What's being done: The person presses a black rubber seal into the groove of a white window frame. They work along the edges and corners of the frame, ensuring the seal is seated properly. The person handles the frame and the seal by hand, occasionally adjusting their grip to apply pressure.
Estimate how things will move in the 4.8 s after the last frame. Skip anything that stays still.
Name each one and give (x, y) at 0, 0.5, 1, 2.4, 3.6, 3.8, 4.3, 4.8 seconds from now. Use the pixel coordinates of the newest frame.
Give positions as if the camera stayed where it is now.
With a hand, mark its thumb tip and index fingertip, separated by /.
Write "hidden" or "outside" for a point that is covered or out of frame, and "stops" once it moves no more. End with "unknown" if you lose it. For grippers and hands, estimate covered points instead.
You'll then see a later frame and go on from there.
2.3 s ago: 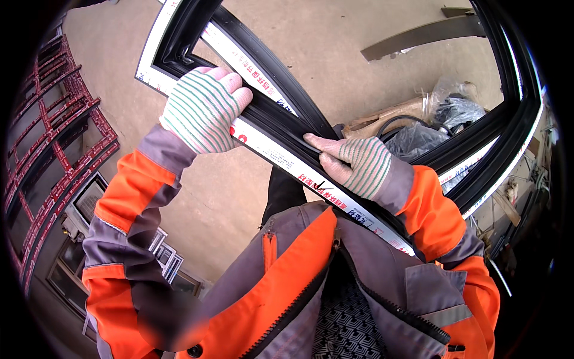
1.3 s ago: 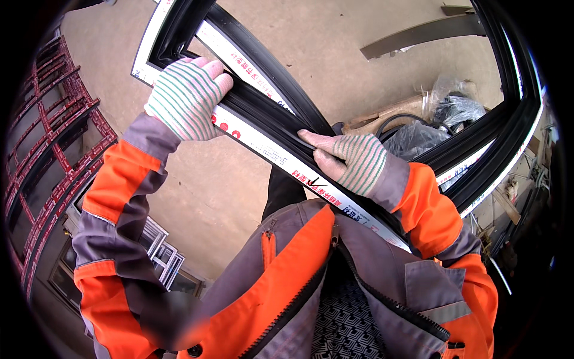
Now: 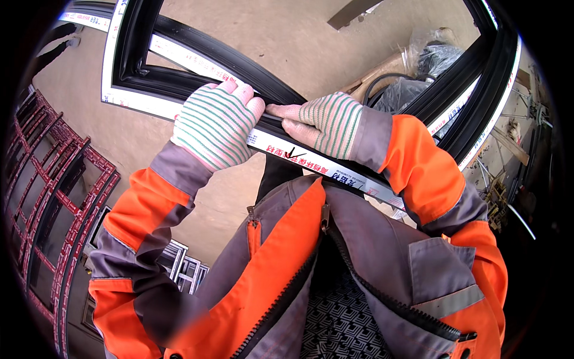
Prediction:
small white and black window frame: (296, 151) (292, 149) (297, 156) (308, 161) (326, 166) (329, 167) (249, 122) (269, 128)
black rubber seal strip: (269, 112) (288, 114) (310, 134) (314, 134) (329, 138) (346, 145) (359, 150) (322, 133)
left hand: (251, 134)/(254, 106) (253, 134)/(258, 108) (251, 139)/(257, 106) (287, 154)/(297, 125) (316, 161)/(318, 140) (316, 160)/(318, 143) (319, 160)/(321, 144) (225, 124)/(222, 94)
right hand: (285, 127)/(272, 111) (324, 137)/(309, 121) (354, 158)/(335, 140) (347, 157)/(330, 141) (351, 156)/(335, 138) (380, 170)/(364, 146) (370, 189)/(385, 162) (371, 188)/(386, 160)

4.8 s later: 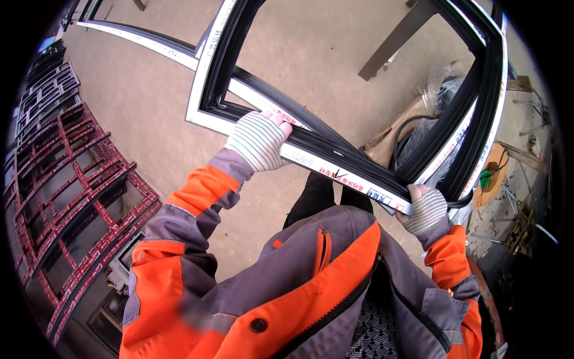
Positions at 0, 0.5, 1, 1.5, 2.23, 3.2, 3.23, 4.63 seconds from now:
small white and black window frame: (318, 162) (327, 167) (354, 170) (358, 170) (459, 102) (470, 101) (472, 101) (403, 165)
black rubber seal strip: (359, 165) (373, 170) (375, 166) (375, 166) (392, 165) (414, 170) (417, 171) (386, 160)
left hand: (284, 156)/(283, 132) (242, 138)/(243, 113) (340, 174)/(341, 151) (332, 168)/(332, 146) (342, 159)/(332, 136) (331, 148)/(335, 126) (332, 148)/(336, 126) (327, 157)/(334, 135)
right hand: (400, 212)/(411, 187) (393, 208)/(405, 193) (386, 201)/(397, 185) (399, 208)/(409, 183) (402, 174)/(413, 171) (361, 159)/(374, 143) (364, 160)/(380, 142) (432, 166)/(428, 136)

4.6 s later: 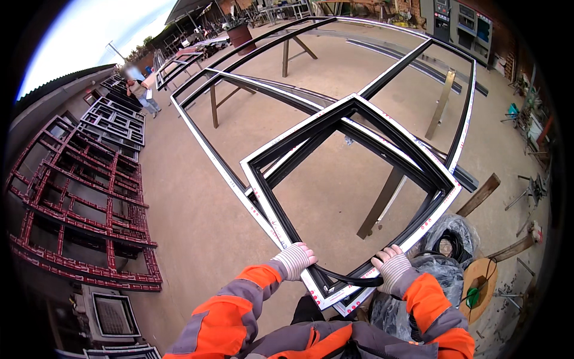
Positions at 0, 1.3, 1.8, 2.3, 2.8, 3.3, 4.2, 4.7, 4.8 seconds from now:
small white and black window frame: (359, 283) (314, 287) (309, 289) (317, 284) (317, 289) stops
black rubber seal strip: (345, 279) (315, 276) (320, 283) (307, 302) (313, 280) stops
left hand: (305, 276)/(313, 262) (278, 253)/(292, 249) (277, 252)/(293, 247) (275, 251)/(288, 248) (276, 251)/(289, 249) (277, 253)/(288, 249) (274, 247)/(284, 245) (276, 258)/(285, 255) (276, 260)/(284, 259)
right hand: (382, 281)/(376, 260) (352, 297)/(352, 277) (364, 299)/(364, 291) (327, 322)/(337, 319) (360, 272)/(365, 272) (359, 272)/(361, 266) stops

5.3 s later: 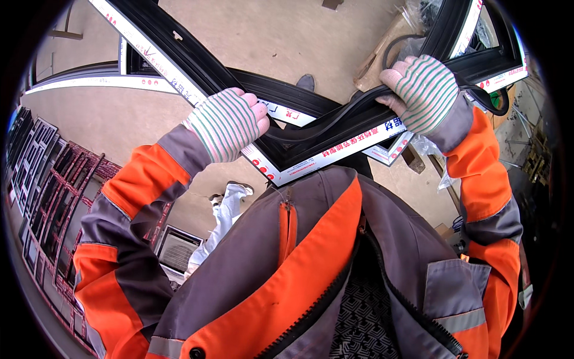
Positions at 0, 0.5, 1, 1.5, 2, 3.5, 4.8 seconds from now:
black rubber seal strip: (316, 129) (319, 130) (323, 127) (327, 125) (325, 127) (318, 134) (318, 135)
left hand: (244, 130)/(252, 123) (246, 134)/(256, 127) (249, 138)/(263, 127) (255, 145)/(268, 134) (259, 146)/(264, 140) (265, 149)/(274, 140) (262, 148)/(273, 137)
right hand: (387, 98)/(388, 79) (385, 98)/(389, 82) (382, 97)/(390, 84) (378, 99)/(385, 85) (373, 100)/(374, 85) (347, 113)/(341, 98) (356, 117)/(353, 110)

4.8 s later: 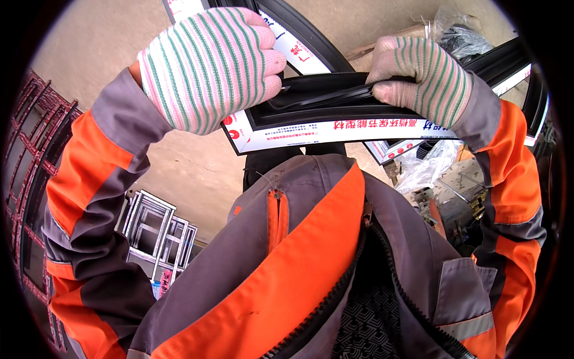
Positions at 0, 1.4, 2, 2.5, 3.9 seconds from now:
left hand: (232, 88)/(256, 77) (246, 83)/(258, 74) (257, 97)/(256, 91) (251, 92)/(253, 87) (248, 90)/(256, 84)
right hand: (380, 95)/(379, 86) (360, 96)/(367, 90) (356, 100)/(362, 93) (356, 99)/(363, 96) (353, 132)/(369, 98)

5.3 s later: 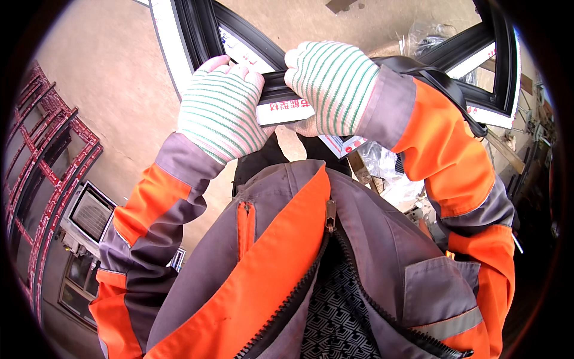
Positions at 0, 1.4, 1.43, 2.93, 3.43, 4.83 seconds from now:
small white and black window frame: (283, 108) (301, 103) (300, 103) (300, 113) (300, 115) (295, 118)
black rubber seal strip: (276, 88) (281, 82) (285, 82) (289, 84) (292, 85) (288, 91)
left hand: (267, 115)/(258, 82) (269, 122)/(251, 83) (269, 123)/(251, 83) (228, 99)/(230, 93) (232, 98)/(229, 96) (263, 136)/(249, 90)
right hand: (300, 117)/(303, 85) (299, 77)/(309, 69) (305, 72)/(314, 67) (333, 68)/(336, 65) (333, 71)/(335, 66) (325, 85)/(326, 79)

